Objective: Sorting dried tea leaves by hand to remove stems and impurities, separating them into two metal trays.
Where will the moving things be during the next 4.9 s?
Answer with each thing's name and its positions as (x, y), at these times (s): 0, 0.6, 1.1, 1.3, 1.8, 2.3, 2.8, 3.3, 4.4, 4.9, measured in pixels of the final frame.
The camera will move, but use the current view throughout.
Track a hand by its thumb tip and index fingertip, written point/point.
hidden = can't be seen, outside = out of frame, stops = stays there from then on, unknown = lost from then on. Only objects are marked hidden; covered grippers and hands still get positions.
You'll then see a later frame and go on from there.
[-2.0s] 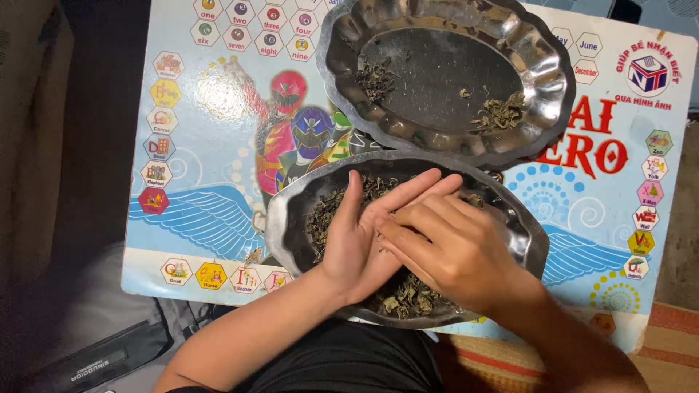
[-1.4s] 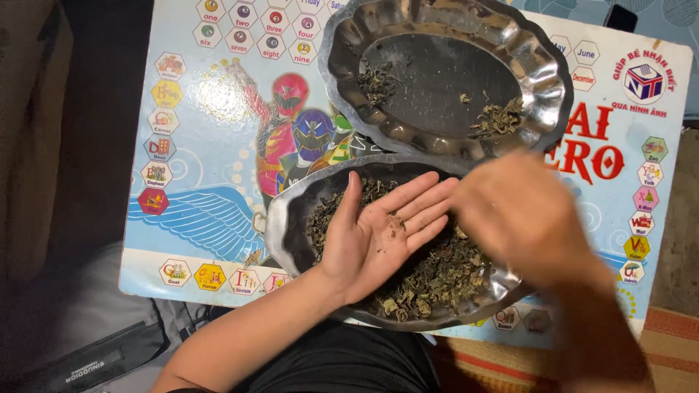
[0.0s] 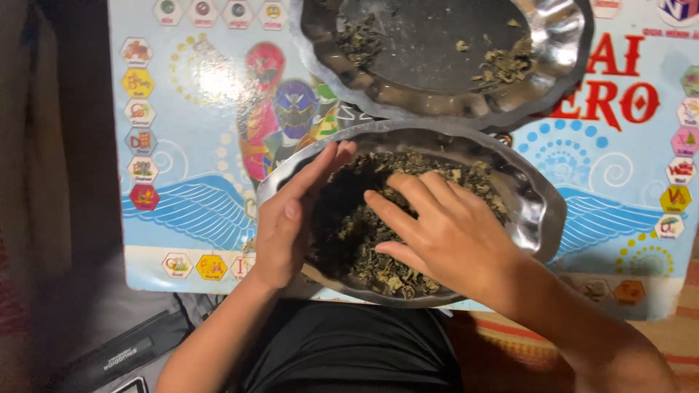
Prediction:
handful of dried tea leaves: hidden hidden (396, 215) (378, 225) (370, 213) (392, 182) (384, 184) stops
left hand: (297, 203)/(334, 146) (278, 187)/(322, 141) (310, 174)/(353, 143) (342, 159)/(398, 146) (374, 157)/(423, 151) (396, 111)/(455, 113) (382, 114)/(419, 132) (378, 118)/(423, 131) (379, 129)/(425, 139) (378, 128)/(405, 147)
right hand: (376, 246)/(371, 194) (367, 240)/(352, 202) (388, 228)/(375, 217) (364, 247)/(352, 232) (379, 246)/(356, 223) (407, 170)/(398, 153) (387, 161)/(381, 147) (377, 150)/(377, 145) (391, 174)/(394, 162) (390, 154)/(397, 147)

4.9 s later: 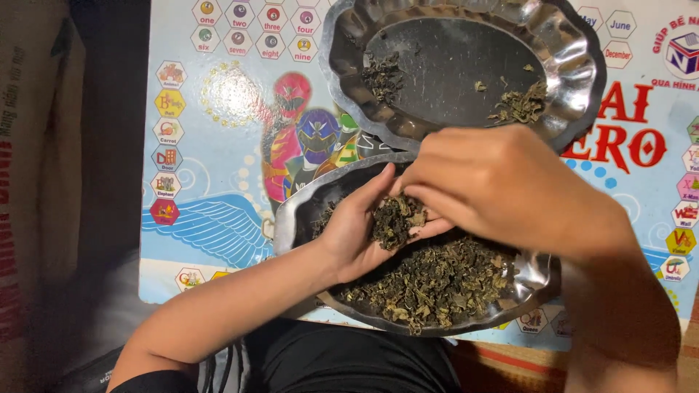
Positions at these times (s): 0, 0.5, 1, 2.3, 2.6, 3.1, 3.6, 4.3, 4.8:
handful of dried tea leaves: (396, 221) (396, 217) (392, 217) (391, 214) (391, 213) (388, 214) stops
left hand: (395, 165)/(421, 185) (394, 164)/(448, 170) (392, 164)/(442, 170) (390, 160)/(443, 166) (389, 158)/(442, 164) (388, 161)/(436, 167) (389, 161)/(441, 171) (387, 156)/(442, 165) (385, 160)/(416, 181)
right hand: (408, 194)/(416, 188) (531, 97)/(532, 105) (422, 210)/(422, 195) (563, 77)/(549, 84) (518, 110)/(507, 97) (419, 217)/(424, 215) (411, 224)/(417, 206) (556, 92)/(559, 109) (404, 211)/(409, 207)

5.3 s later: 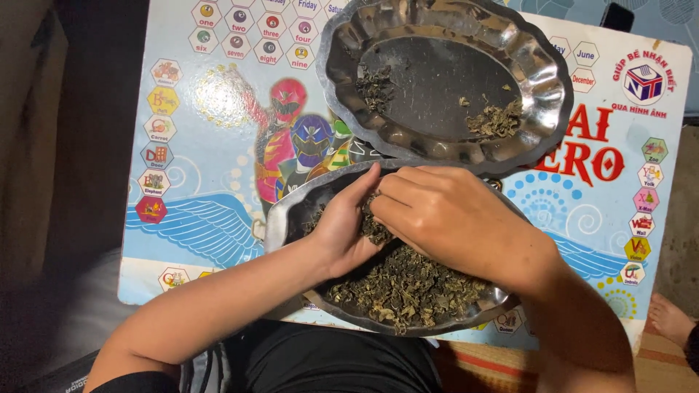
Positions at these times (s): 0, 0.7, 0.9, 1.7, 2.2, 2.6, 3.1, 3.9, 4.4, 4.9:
left hand: (379, 166)/(398, 189) (384, 163)/(432, 173) (384, 164)/(430, 173) (383, 167)/(406, 191) (386, 164)/(434, 175) (385, 163)/(432, 174) (381, 165)/(413, 188) (384, 163)/(433, 174) (382, 162)/(425, 180) (380, 165)/(409, 187)
right hand: (387, 213)/(399, 219) (404, 97)/(409, 93) (405, 101)/(410, 94) (399, 205)/(409, 201) (420, 120)/(421, 119) (409, 128)/(414, 125) (378, 203)/(395, 202) (400, 97)/(405, 100) (397, 167)/(404, 169) (386, 201)/(404, 202)

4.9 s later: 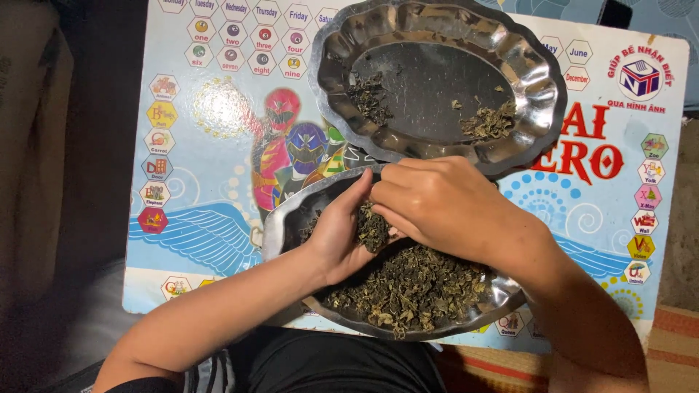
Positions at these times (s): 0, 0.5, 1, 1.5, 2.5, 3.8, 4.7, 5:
left hand: (372, 170)/(401, 192) (372, 167)/(424, 177) (374, 166)/(426, 177) (373, 168)/(415, 185) (373, 170)/(406, 199) (372, 167)/(425, 179) stops
right hand: (376, 206)/(394, 207) (386, 128)/(393, 130) (394, 94)/(391, 94) (398, 195)/(388, 189) (392, 200)/(393, 192) (407, 202)/(389, 189) (400, 121)/(405, 124) (380, 81)/(385, 74)

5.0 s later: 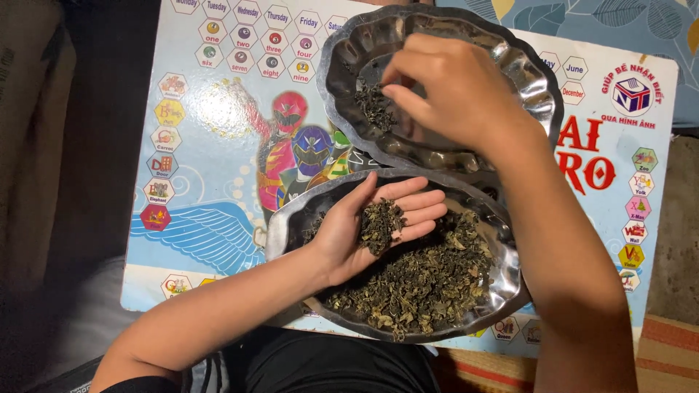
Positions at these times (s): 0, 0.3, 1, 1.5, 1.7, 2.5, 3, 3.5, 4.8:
left hand: (378, 171)/(428, 182) (376, 170)/(423, 186) (375, 173)/(411, 193) (375, 172)/(409, 194) (376, 173)/(415, 193) (377, 171)/(423, 187) (377, 173)/(427, 188) (378, 172)/(421, 193) (370, 172)/(401, 187)
right hand: (388, 90)/(393, 84) (408, 194)/(403, 190) (393, 207)/(392, 198) (392, 206)/(392, 199) (401, 193)/(406, 193) (406, 202)/(408, 197) (403, 228)/(410, 217) (414, 197)/(421, 195) (388, 231)/(398, 230)

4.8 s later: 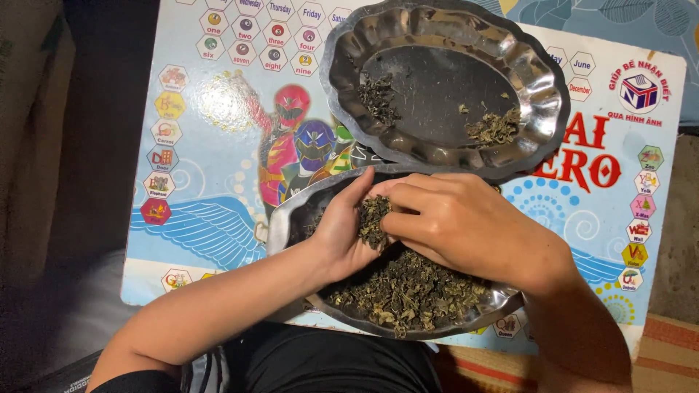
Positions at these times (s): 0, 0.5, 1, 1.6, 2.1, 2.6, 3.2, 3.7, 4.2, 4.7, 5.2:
left hand: (374, 169)/(405, 185) (376, 169)/(417, 181) (375, 169)/(415, 181) (372, 166)/(421, 185) (374, 163)/(427, 182) (373, 166)/(411, 189) (373, 167)/(406, 192) (371, 164)/(410, 189) (378, 166)/(429, 182) (389, 180)/(435, 202) (371, 167)/(422, 177)
right hand: (391, 229)/(402, 228) (393, 228)/(402, 226) (393, 230)/(405, 228) (411, 205)/(419, 202) (410, 115)/(414, 106) (389, 230)/(393, 207) (388, 231)/(400, 211) (394, 207)/(383, 194) (406, 138)/(407, 137) (398, 172)/(400, 167) (403, 238)/(404, 243)

